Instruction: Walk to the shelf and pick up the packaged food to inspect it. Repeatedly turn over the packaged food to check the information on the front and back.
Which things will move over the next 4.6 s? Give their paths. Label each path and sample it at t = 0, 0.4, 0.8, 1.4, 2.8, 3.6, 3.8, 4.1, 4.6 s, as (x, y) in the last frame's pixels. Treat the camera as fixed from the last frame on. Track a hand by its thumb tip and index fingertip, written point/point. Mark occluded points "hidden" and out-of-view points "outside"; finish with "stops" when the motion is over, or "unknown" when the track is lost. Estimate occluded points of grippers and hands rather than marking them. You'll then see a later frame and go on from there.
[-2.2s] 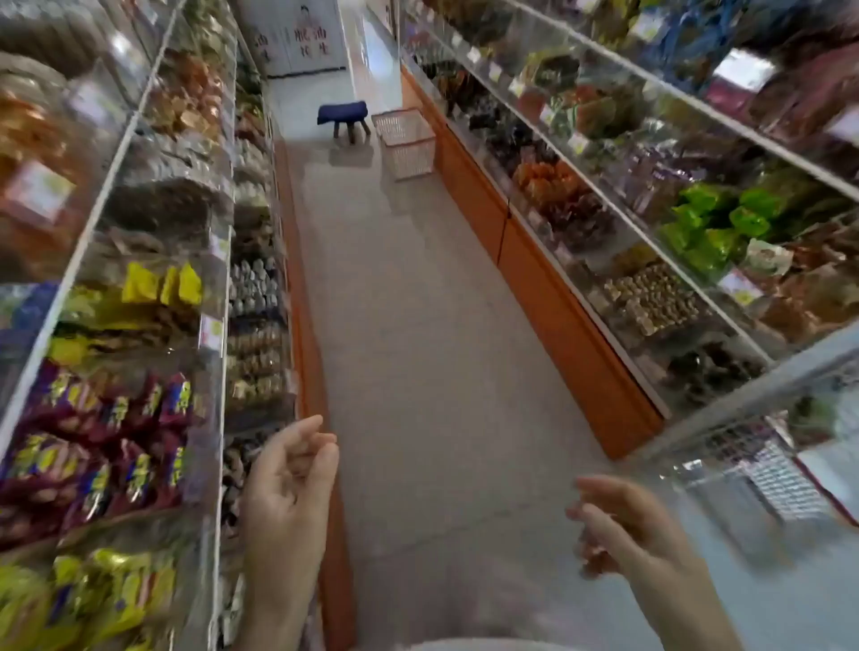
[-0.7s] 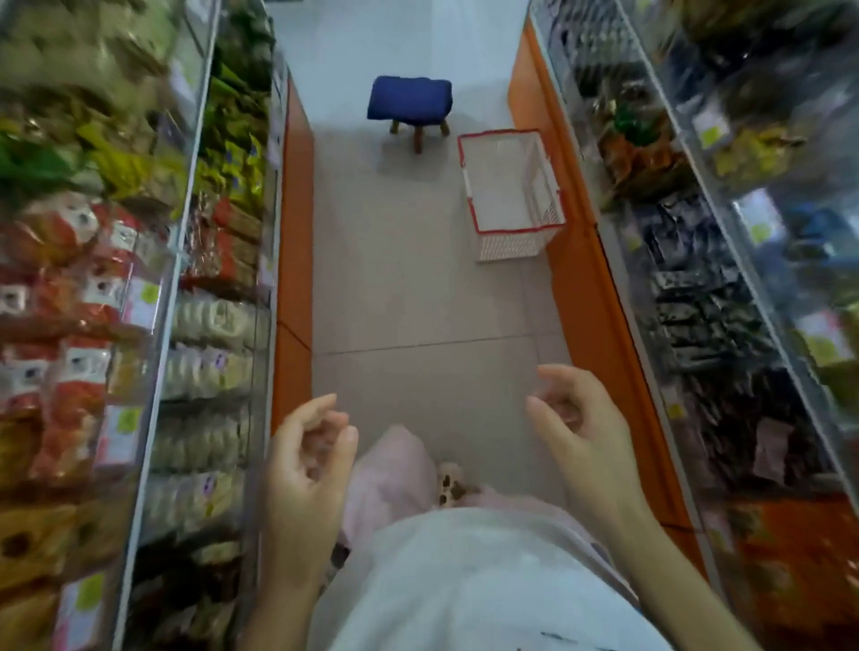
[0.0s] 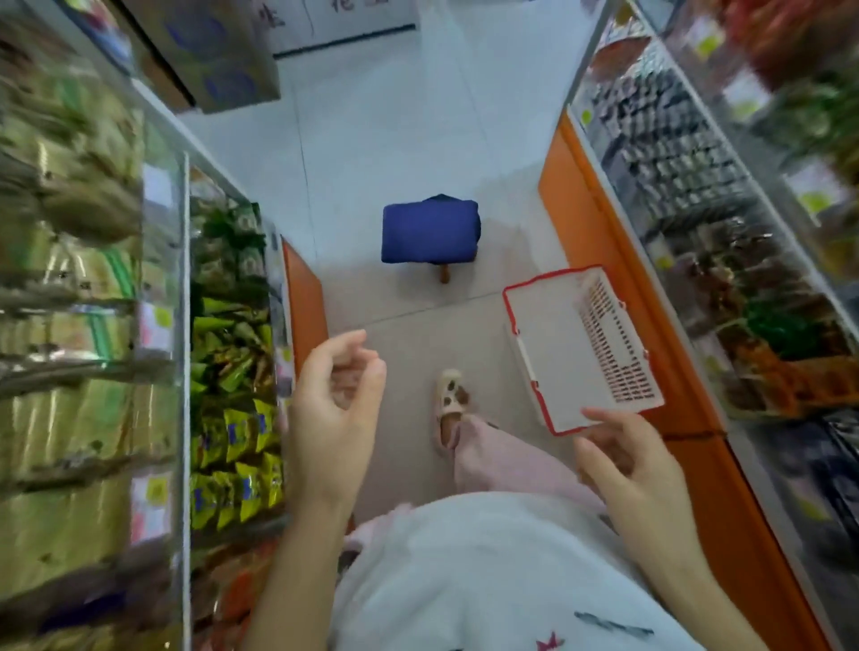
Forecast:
left hand: (376, 359)/(367, 331) (351, 89)/(347, 59) outside (577, 30)/(588, 24) (579, 82)/(586, 89) (578, 86)/(588, 90) (575, 90)/(594, 88) (577, 99)/(584, 95) (580, 87)/(579, 97)
right hand: (573, 443)/(576, 413) (503, 75)/(509, 52) (532, 73)/(542, 51) (605, 57)/(609, 62) (597, 95)/(600, 97) (596, 114)/(595, 111) (592, 106)/(593, 105) stops

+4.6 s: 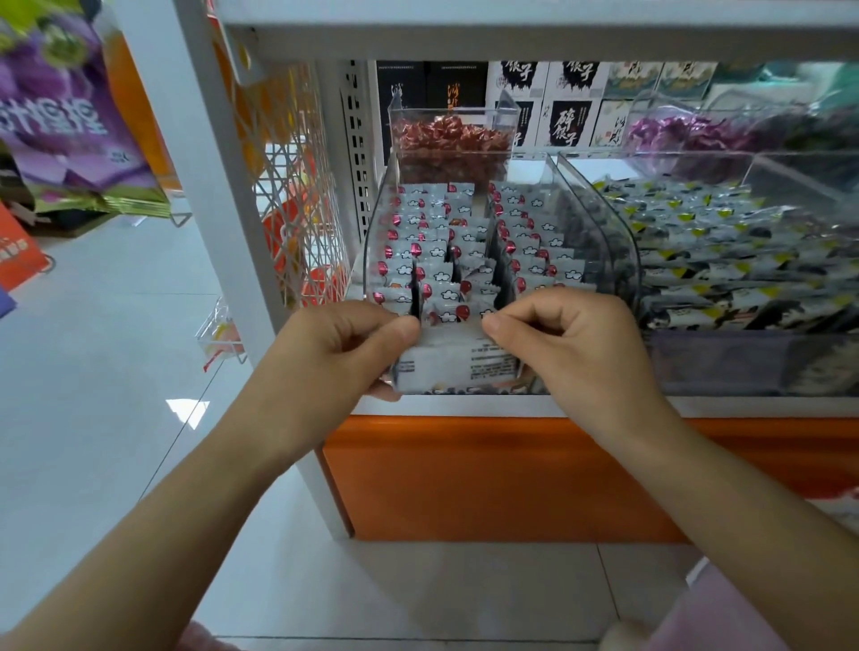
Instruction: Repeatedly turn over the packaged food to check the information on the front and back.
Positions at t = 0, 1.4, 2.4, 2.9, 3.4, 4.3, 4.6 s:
small white and yellow snack packet: (454, 357) (390, 310) hidden hidden hidden hidden hidden
small white and yellow snack packet: hidden hidden (465, 283) (465, 278) (464, 307) (447, 343) (453, 342)
left hand: (422, 320)/(435, 343) (415, 355)/(374, 227) (403, 284)/(417, 291) (388, 291)/(406, 270) (420, 306)/(435, 271) (404, 302)/(416, 323) (414, 297)/(429, 321)
right hand: (485, 314)/(478, 334) (377, 277)/(384, 271) (535, 273)/(522, 271) (539, 294)/(531, 246) (507, 286)/(515, 287) (476, 313)/(477, 329) (489, 300)/(486, 321)

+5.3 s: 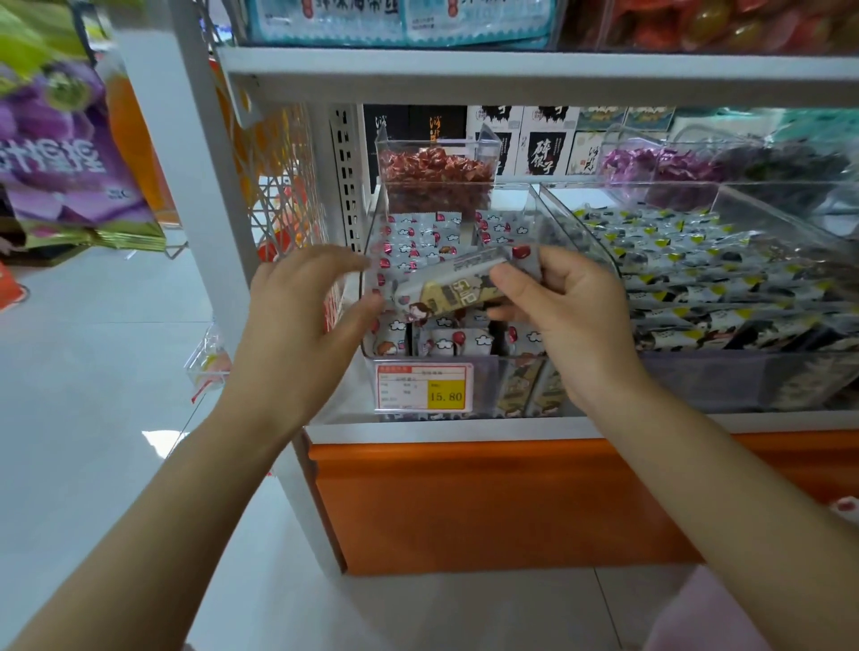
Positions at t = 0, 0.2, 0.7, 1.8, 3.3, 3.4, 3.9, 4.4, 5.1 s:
small white and yellow snack packet: (459, 286) (458, 267) (394, 318) hidden hidden hidden hidden hidden hidden
small white and yellow snack packet: hidden hidden hidden (456, 287) (474, 330) (468, 335) (462, 333) (448, 266) hidden
left hand: (378, 289)/(370, 251) (395, 330)/(391, 310) (382, 333)/(382, 318) (386, 292)/(399, 288) (444, 326)/(443, 304) (439, 324)/(435, 321) (420, 300)/(426, 321) (417, 298)/(373, 241) (418, 337)/(362, 235)
right hand: (496, 268)/(490, 259) (492, 245)/(496, 243) (378, 305)/(380, 316) (520, 275)/(515, 281) (505, 291)/(501, 315) (499, 296)/(495, 320) (495, 298)/(489, 311) (483, 260)/(479, 252) (394, 250)/(381, 260)

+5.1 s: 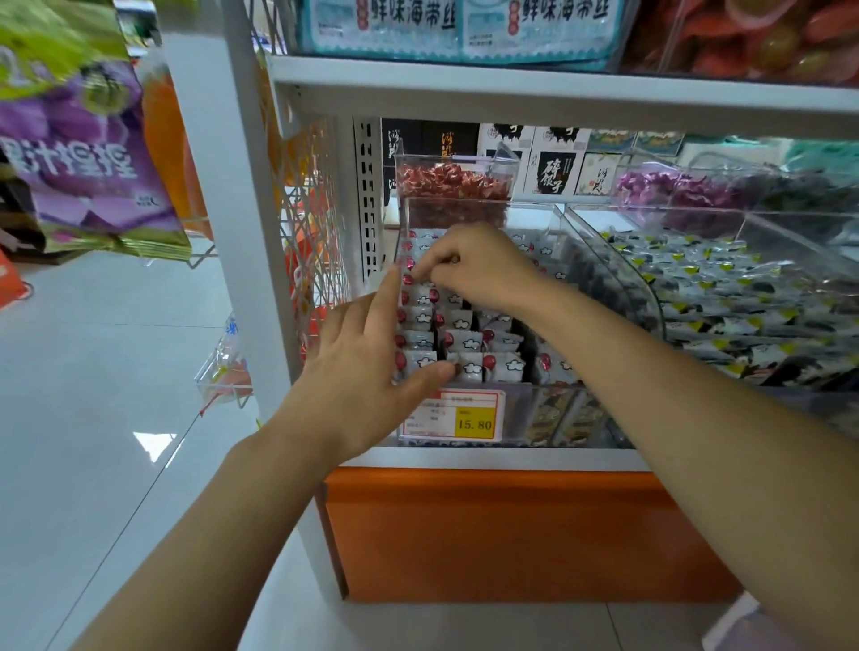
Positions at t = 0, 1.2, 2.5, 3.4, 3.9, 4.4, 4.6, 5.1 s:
small white and yellow snack packet: hidden (502, 317) (518, 355) (510, 352) (487, 259) (418, 300) hidden hidden
left hand: (453, 363)/(394, 252) (425, 309)/(443, 310) (486, 379)/(496, 308) (492, 362)/(486, 299) (460, 314)/(407, 238) (454, 334)/(393, 244) (454, 336)/(397, 243) (444, 324)/(394, 239)
right hand: (422, 268)/(407, 277) (587, 323)/(569, 315) (558, 319)/(564, 339) (558, 320)/(539, 341) (519, 234)/(521, 229) (402, 295)/(406, 299) (421, 248)/(409, 248) (430, 217)/(432, 222)

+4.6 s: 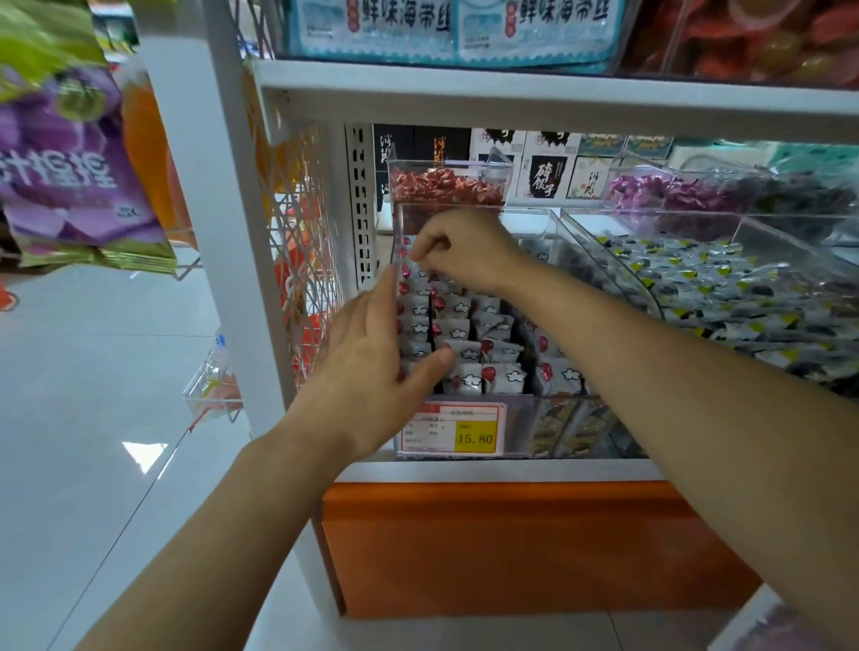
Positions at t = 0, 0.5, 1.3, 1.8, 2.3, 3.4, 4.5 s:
small white and yellow snack packet: hidden (424, 261) (491, 326) (511, 322) (515, 344) (516, 361) (517, 239)
left hand: (453, 348)/(392, 252) (442, 335)/(389, 247) (398, 315)/(428, 327) (449, 367)/(474, 314) (477, 361)/(475, 302) (495, 382)/(486, 348) (447, 281)/(442, 274)
right hand: (417, 256)/(404, 256) (425, 224)/(427, 229) (578, 350)/(563, 323) (580, 327)/(590, 316) (564, 316)/(559, 320) (551, 320)/(548, 343) (553, 208)/(556, 221)

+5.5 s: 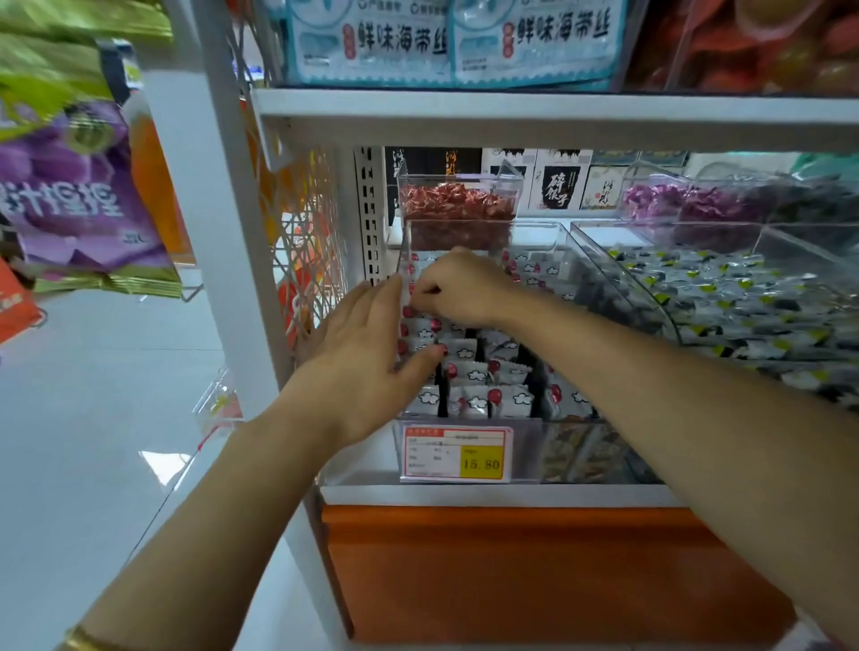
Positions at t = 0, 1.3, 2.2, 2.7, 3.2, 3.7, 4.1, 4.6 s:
small white and yellow snack packet: hidden (496, 323) (502, 325) (514, 351) (508, 389) (505, 371) (509, 364) (570, 270)
left hand: (438, 339)/(401, 260) (421, 314)/(446, 347) (449, 346)/(465, 304) (481, 365)/(482, 316) (472, 356)/(457, 391) (485, 373)/(482, 354) (465, 357)/(472, 350) (497, 249)/(481, 227)
right hand: (412, 297)/(418, 312) (574, 325)/(561, 319) (567, 339)/(573, 330) (566, 317)/(568, 331) (541, 335)/(542, 349) (559, 331)/(556, 357) (574, 315)/(554, 347) (583, 243)/(597, 249)

